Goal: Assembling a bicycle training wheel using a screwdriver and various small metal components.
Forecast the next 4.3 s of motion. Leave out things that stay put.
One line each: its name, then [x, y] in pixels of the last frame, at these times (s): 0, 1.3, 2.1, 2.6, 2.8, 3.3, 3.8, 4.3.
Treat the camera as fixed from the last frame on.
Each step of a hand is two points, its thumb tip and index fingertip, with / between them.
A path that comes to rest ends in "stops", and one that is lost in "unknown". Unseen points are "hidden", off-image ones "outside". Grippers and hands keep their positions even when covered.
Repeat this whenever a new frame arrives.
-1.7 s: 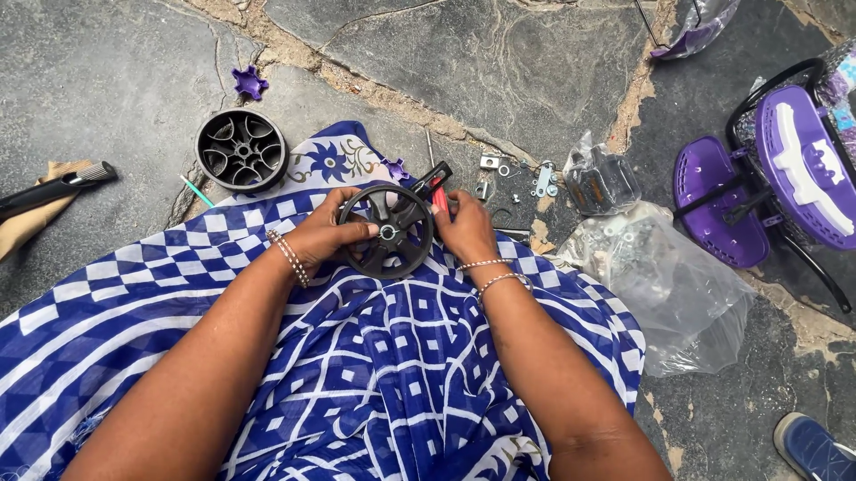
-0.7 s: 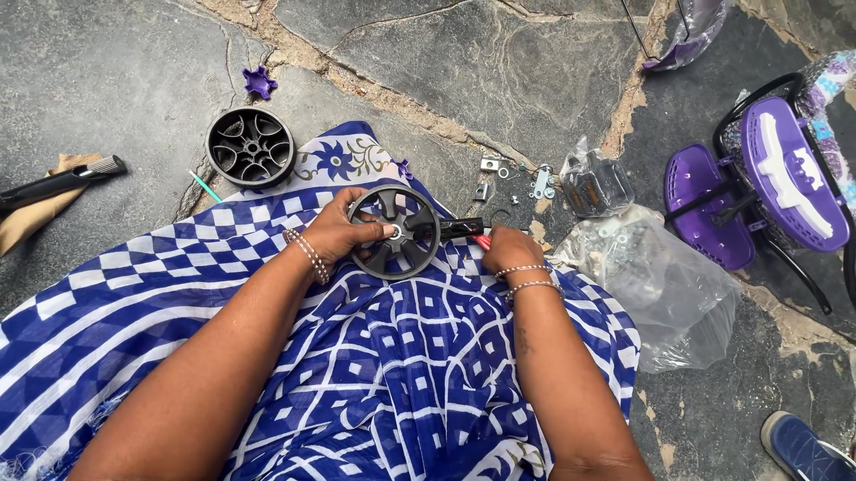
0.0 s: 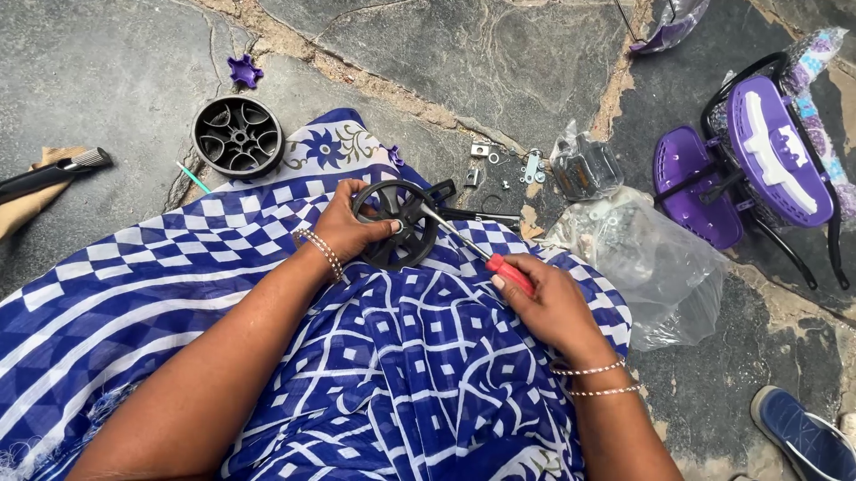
left hand: [398, 227]/[372, 192] [409, 232]/[366, 199] [408, 230]/[364, 196] [408, 231]/[367, 202] [408, 230]/[369, 199] [404, 224]/[368, 184] [400, 224]/[374, 174] [403, 227]/[377, 178]
right hand: [494, 283]/[501, 262] [498, 285]/[505, 263] [499, 271]/[505, 251] [497, 265]/[500, 244] [495, 267]/[499, 246] [488, 267]/[493, 245] [485, 276]/[491, 253] [493, 277]/[493, 252]

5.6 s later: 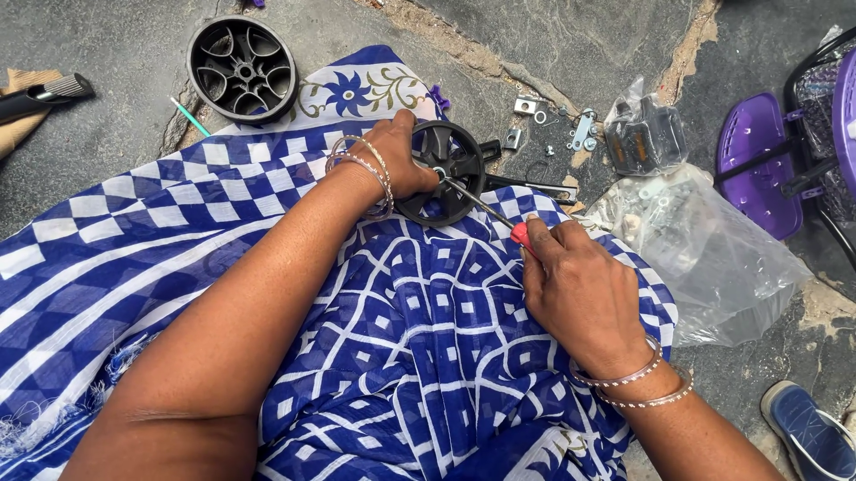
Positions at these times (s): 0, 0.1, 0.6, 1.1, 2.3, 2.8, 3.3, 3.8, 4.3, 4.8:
red-handled screwdriver: [516, 230] [516, 229] [516, 228] [515, 229] [510, 231] [498, 237] [498, 240] [507, 235] [515, 235] [514, 234]
right hand: [526, 254]/[532, 221] [525, 253]/[532, 220] [528, 252]/[532, 223] [527, 252]/[530, 219] [516, 244]/[516, 216] [505, 256]/[501, 221] [492, 258]/[493, 223] [492, 251]/[483, 238] [503, 248]/[493, 248] [498, 244]/[489, 244]

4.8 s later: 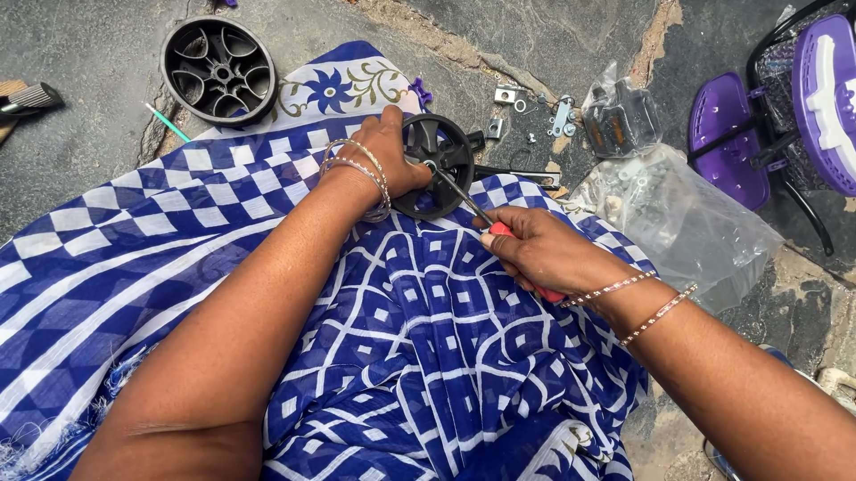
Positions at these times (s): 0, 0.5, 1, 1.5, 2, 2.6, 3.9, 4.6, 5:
red-handled screwdriver: [496, 226] [495, 224] [483, 221] [487, 221] [472, 218] [471, 213] [448, 223] [448, 207] [464, 208]
left hand: [427, 179]/[390, 123] [425, 180]/[389, 121] [424, 176]/[388, 121] [420, 173]/[384, 121] [424, 172]/[387, 120] [420, 167]/[378, 116] stops
right hand: [480, 237]/[472, 238] [483, 237]/[470, 235] [483, 237]/[486, 229] [488, 237]/[486, 224] [465, 229]/[460, 203] [455, 222]/[446, 207] [440, 236]/[452, 191] [451, 239]/[457, 178] [480, 237]/[470, 183]

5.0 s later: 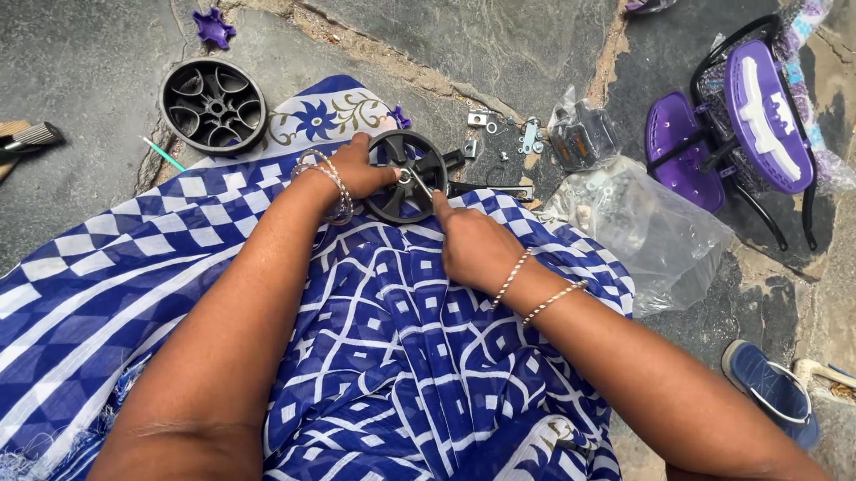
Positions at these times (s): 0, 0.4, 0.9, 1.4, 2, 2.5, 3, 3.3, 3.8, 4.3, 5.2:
black training wheel with metal bracket: [404, 176] [402, 178] [402, 180] [401, 177] [406, 173] [396, 174] [404, 207] [399, 211] [394, 215] stops
red-handled screwdriver: [440, 214] [471, 197] [474, 196] [453, 190] [463, 169] [470, 171] [464, 193] [455, 193] [439, 206] [459, 231] [453, 219]
left hand: [400, 176]/[360, 139] [402, 182]/[356, 147] [399, 181]/[354, 149] [397, 173]/[346, 151] [409, 178]/[392, 150] [398, 177]/[378, 170] [377, 182]/[386, 192] [391, 215]/[355, 175] [390, 210]/[345, 177] [392, 219]/[351, 179] [390, 223]/[359, 172]
right hand: [457, 240]/[444, 191] [493, 211]/[463, 187] [496, 212]/[470, 189] [430, 179]/[456, 169] [443, 173]/[446, 147] [445, 178]/[453, 144] [438, 216]/[440, 164] [432, 213]/[431, 168] [423, 222]/[423, 184] [466, 250]/[456, 223] [472, 233]/[452, 208]

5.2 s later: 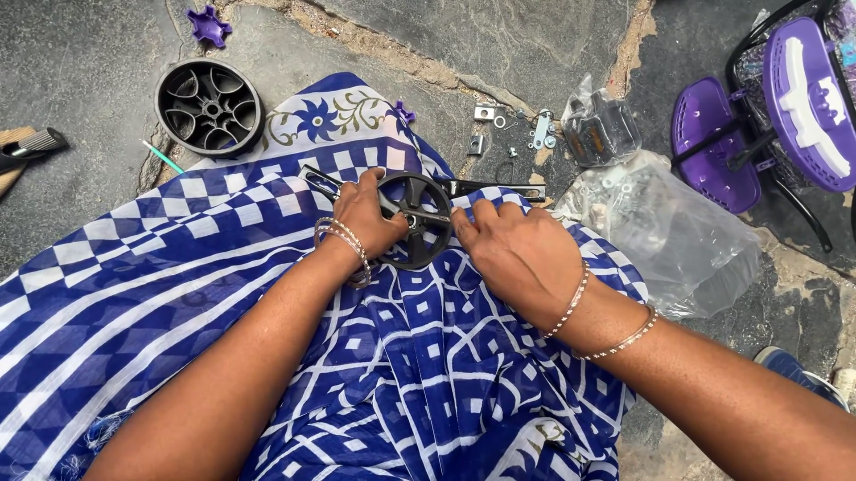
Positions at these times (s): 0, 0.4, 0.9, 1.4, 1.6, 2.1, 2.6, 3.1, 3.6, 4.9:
black training wheel with metal bracket: [408, 220] [404, 222] [408, 220] [408, 217] [407, 220] [408, 216] [409, 214] [415, 213] [415, 177] [411, 171]
red-handled screwdriver: [465, 223] [458, 230] [454, 235] [455, 235] [467, 243] [478, 251] [482, 258] [472, 261] [480, 212] [472, 232]
left hand: [405, 223]/[375, 170] [404, 228]/[382, 172] [408, 224]/[387, 168] [411, 221]/[388, 169] [405, 217]/[388, 167] [404, 223]/[388, 166] [405, 218]/[390, 166] [412, 216]/[396, 163] [411, 191]/[378, 128] [399, 172]/[395, 168]
right hand: [484, 238]/[465, 211] [465, 247]/[452, 213] [469, 246]/[456, 213] [472, 264]/[465, 236] [484, 250]/[467, 229] [480, 274]/[475, 241] [475, 277]/[469, 234] [472, 282]/[454, 253] [465, 221]/[469, 200] [470, 249]/[469, 221]

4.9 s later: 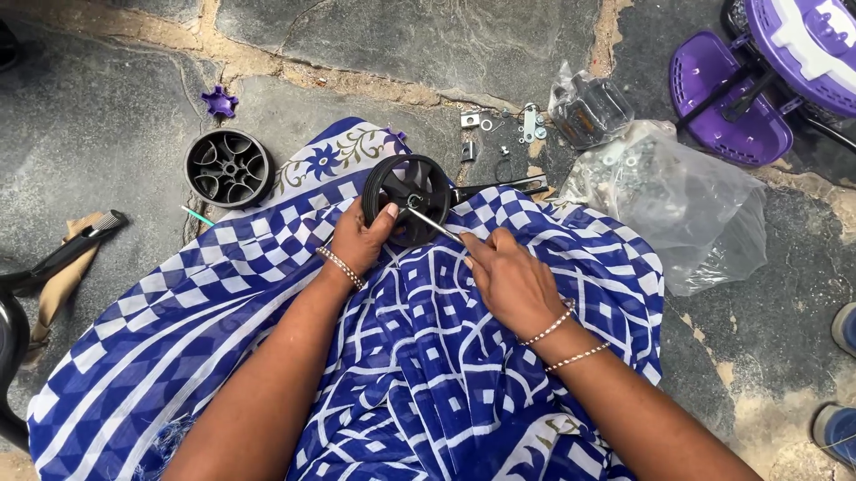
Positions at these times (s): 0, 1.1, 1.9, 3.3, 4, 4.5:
red-handled screwdriver: [468, 246] [452, 240] [465, 218] [467, 203] [445, 210] [456, 236]
right hand: [468, 263]/[463, 237] [452, 246]/[449, 225] [460, 222]/[464, 216] [441, 208]/[475, 205] [430, 205]/[457, 225] [451, 228]/[449, 252]

